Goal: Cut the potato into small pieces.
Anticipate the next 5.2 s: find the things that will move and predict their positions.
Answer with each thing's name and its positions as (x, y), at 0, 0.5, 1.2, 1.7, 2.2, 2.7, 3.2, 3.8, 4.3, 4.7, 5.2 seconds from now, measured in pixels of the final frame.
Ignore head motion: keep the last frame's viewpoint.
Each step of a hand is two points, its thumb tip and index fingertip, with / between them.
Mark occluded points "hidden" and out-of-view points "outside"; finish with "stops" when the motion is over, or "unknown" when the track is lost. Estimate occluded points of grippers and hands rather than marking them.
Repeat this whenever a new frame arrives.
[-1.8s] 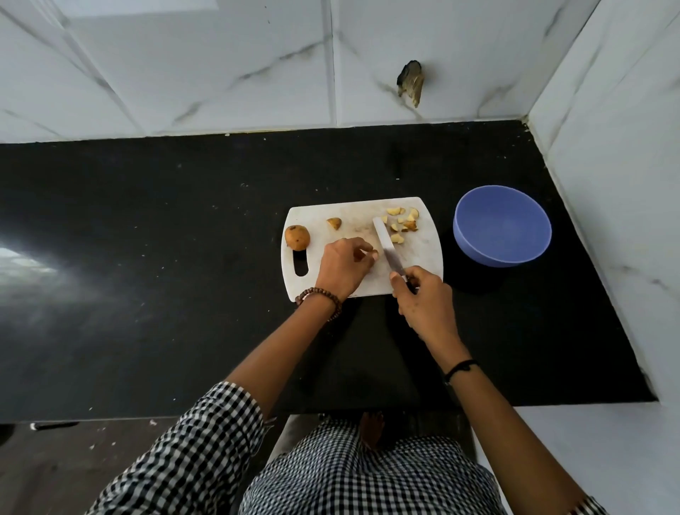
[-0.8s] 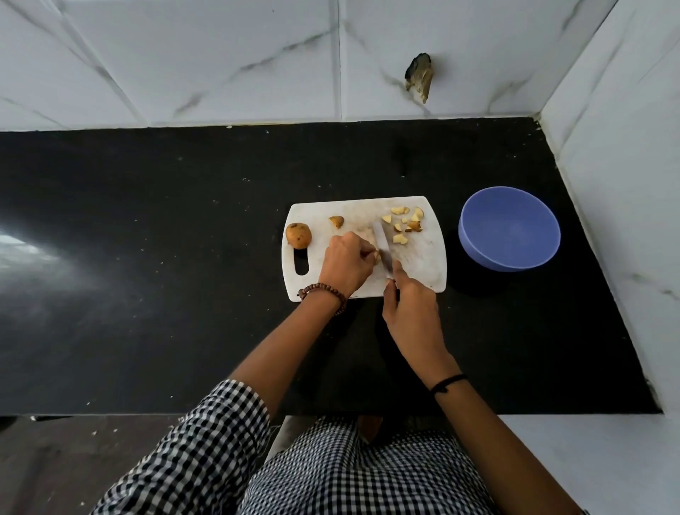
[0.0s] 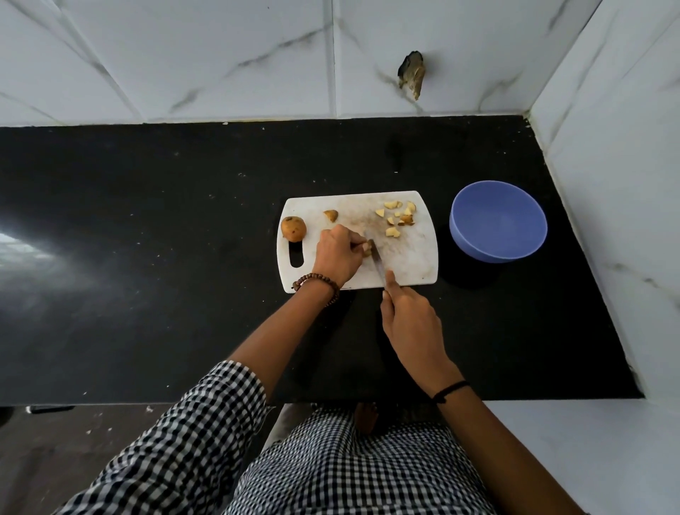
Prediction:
kitchen knife with black handle: (380, 268) (401, 283) (389, 272) (377, 273) (374, 273) (376, 282) (399, 245) (389, 209) (398, 202) (386, 200) (336, 191)
potato wedge: (365, 247) (367, 249) (359, 258) (359, 260) (358, 260) (356, 257) (362, 261) (383, 234) (391, 225) hidden hidden
left hand: (360, 245)/(365, 247) (358, 250)/(360, 237) (352, 258)/(351, 242) (357, 261)/(354, 242) (357, 261)/(352, 243) (356, 258)/(349, 244) (357, 264)/(354, 245) (375, 240)/(385, 226) (384, 232)/(387, 217) (381, 231)/(386, 221) (328, 208)/(326, 217)
right hand: (385, 292)/(393, 261) (404, 299)/(410, 269) (391, 284)/(396, 256) (381, 288)/(383, 260) (380, 293)/(383, 262) (388, 310)/(387, 279) (387, 274)/(400, 277) (387, 239)/(394, 225) (392, 231)/(402, 217) (385, 229)/(392, 215) (336, 213)/(342, 206)

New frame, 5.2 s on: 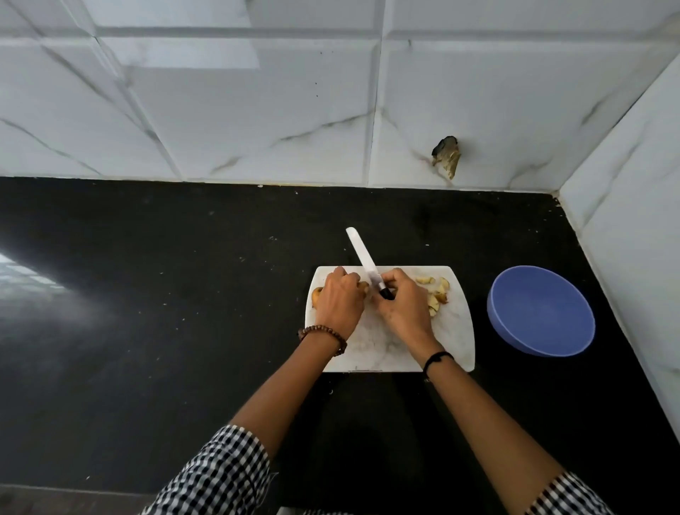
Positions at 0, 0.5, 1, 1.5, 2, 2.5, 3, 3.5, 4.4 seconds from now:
kitchen knife with black handle: (370, 265) (379, 272) (401, 298) (394, 330) (393, 330) (388, 326) (385, 329) (409, 374) (396, 298)
potato wedge: (363, 288) (373, 298) (382, 321) (381, 320) (380, 318) (378, 319) (378, 320) stops
left hand: (361, 282)/(357, 290) (374, 293)/(370, 295) (377, 331)/(367, 317) (378, 321)/(380, 316) (375, 329)/(373, 331) (374, 332)/(375, 324) (369, 334)/(370, 335) (379, 324)/(375, 321) (372, 319)/(380, 311)
right hand: (369, 287)/(376, 281) (374, 297)/(385, 289) (399, 326)/(408, 314) (400, 351)/(399, 340) (394, 354)/(398, 337) (391, 353)/(399, 333) (390, 355)/(395, 338) (420, 403)/(423, 379) (384, 322)/(392, 320)

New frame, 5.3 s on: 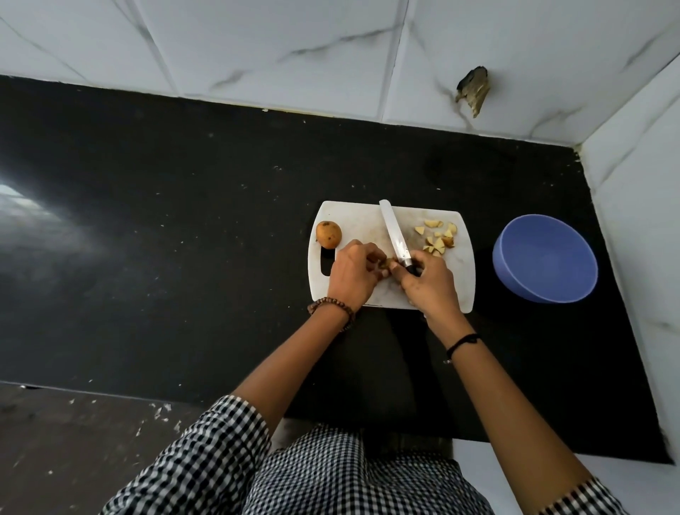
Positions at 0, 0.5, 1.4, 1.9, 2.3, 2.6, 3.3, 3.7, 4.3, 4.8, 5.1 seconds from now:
kitchen knife with black handle: (399, 242) (399, 241) (408, 271) (406, 273) (402, 272) (396, 267) (404, 298) (409, 314) (400, 285) (395, 277) (394, 277)
right hand: (390, 260)/(394, 260) (392, 259)/(395, 260) (410, 290)/(413, 270) (407, 294)/(415, 266) (402, 302)/(414, 268) (396, 297)/(410, 263) (405, 326)/(416, 292) (416, 347)/(423, 313) (401, 304)/(406, 276) (399, 312)/(406, 278) (399, 307)/(406, 276)

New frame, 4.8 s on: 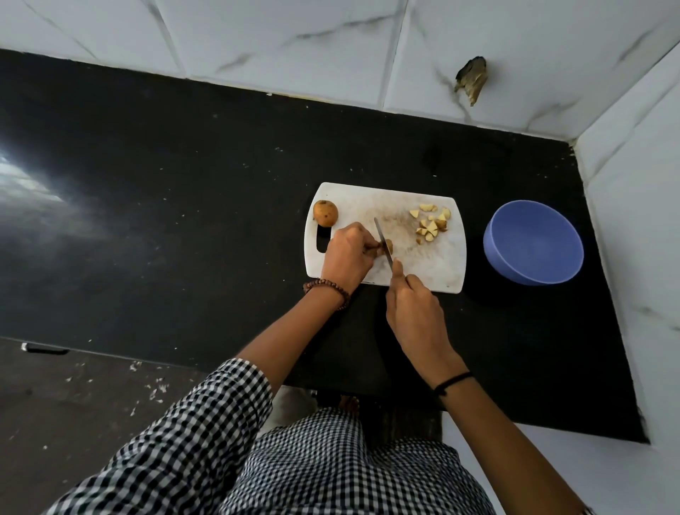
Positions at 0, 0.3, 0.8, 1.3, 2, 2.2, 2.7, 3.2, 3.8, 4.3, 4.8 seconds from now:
kitchen knife with black handle: (388, 255) (387, 255) (399, 282) (416, 257) (400, 213) (426, 204) (444, 210) (410, 199) (337, 195) (384, 214) (399, 234)
small round potato: (325, 213) (325, 213) (325, 213) (325, 213) (325, 213) (325, 213) (325, 213) (325, 213) (325, 213) (363, 229) (377, 235)
potato wedge: (386, 247) (386, 247) (385, 247) (384, 246) (393, 239) (419, 230) (429, 238) hidden hidden hidden hidden
left hand: (378, 248)/(373, 247) (378, 248)/(374, 246) (378, 249)/(376, 246) (375, 254)/(378, 236) (379, 243)/(392, 238) (412, 239)/(420, 229) (418, 240)/(422, 228) (394, 230)/(403, 217) (337, 219)/(321, 198) (370, 245)/(363, 209) (375, 248)/(374, 216)
right hand: (390, 288)/(399, 257) (391, 283)/(398, 255) (403, 309)/(409, 277) (410, 281)/(421, 293) (396, 240)/(400, 227) (421, 230)/(425, 216) (432, 238)/(438, 229) (406, 228)/(409, 214) (338, 216)/(342, 220) (378, 232)/(381, 231) (399, 249)/(404, 237)

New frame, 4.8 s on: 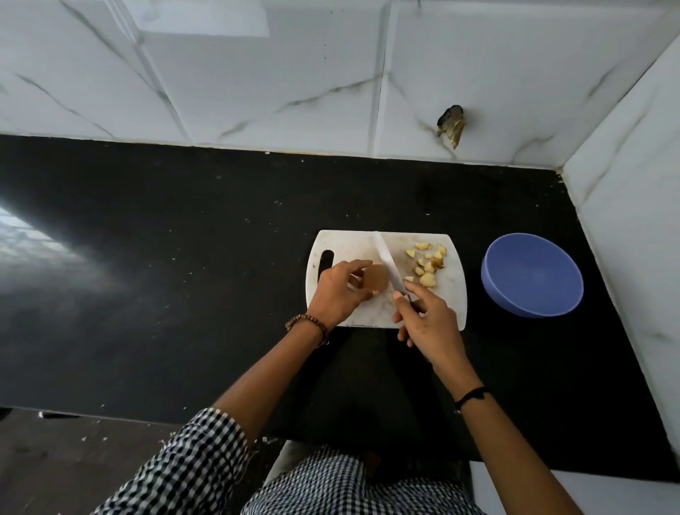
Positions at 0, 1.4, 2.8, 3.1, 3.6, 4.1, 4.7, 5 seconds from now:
kitchen knife with black handle: (395, 276) (382, 271) (377, 271) (377, 272) (393, 320) (410, 328) (389, 231) (386, 230)
small round potato: (375, 278) (374, 273) (373, 273) (373, 274) (374, 273) (373, 273) (365, 275) (360, 270)
left hand: (374, 291)/(370, 261) (374, 278)/(375, 267) (373, 278)/(373, 267) (369, 278)/(371, 269) (370, 281)/(364, 267) (377, 291)/(364, 263) (365, 289)/(363, 263) (365, 280)/(355, 259)
right hand: (396, 292)/(401, 278) (383, 292)/(394, 265) (381, 300)/(387, 297) (383, 304)/(386, 299) (398, 345)/(405, 346) (412, 351)/(420, 372) (382, 290)/(397, 264) (372, 278)/(390, 264)

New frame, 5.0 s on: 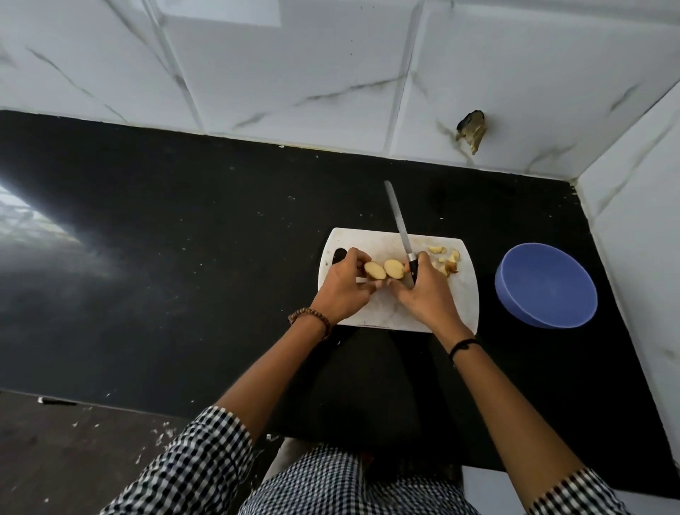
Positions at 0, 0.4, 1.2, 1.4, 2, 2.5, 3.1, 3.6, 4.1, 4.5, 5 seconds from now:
kitchen knife with black handle: (403, 233) (389, 207) (401, 226) (412, 235) (427, 235) (423, 251) (409, 268) (400, 279) (394, 270) (395, 277) (411, 320)
small round potato: (374, 271) (363, 269) (381, 276) (388, 278) (399, 279) (394, 289) (392, 276) stops
potato half: (394, 269) (376, 242) (354, 239) stops
left hand: (380, 282)/(371, 260) (377, 276)/(365, 258) (387, 291)/(376, 261) (397, 295)/(388, 265) (392, 283)/(400, 267) (396, 302)/(388, 278) (390, 283)/(389, 268) (390, 282)/(392, 269) (385, 281)/(390, 272) stops
right hand: (386, 280)/(405, 267) (370, 251)/(392, 231) (387, 256)/(398, 260) (386, 273)/(402, 265) (396, 286)/(417, 269) (399, 305)/(418, 277) (410, 287)/(410, 301) (398, 300)/(404, 312) (393, 298)/(403, 291) (395, 307)/(404, 302) (414, 345)/(422, 354)

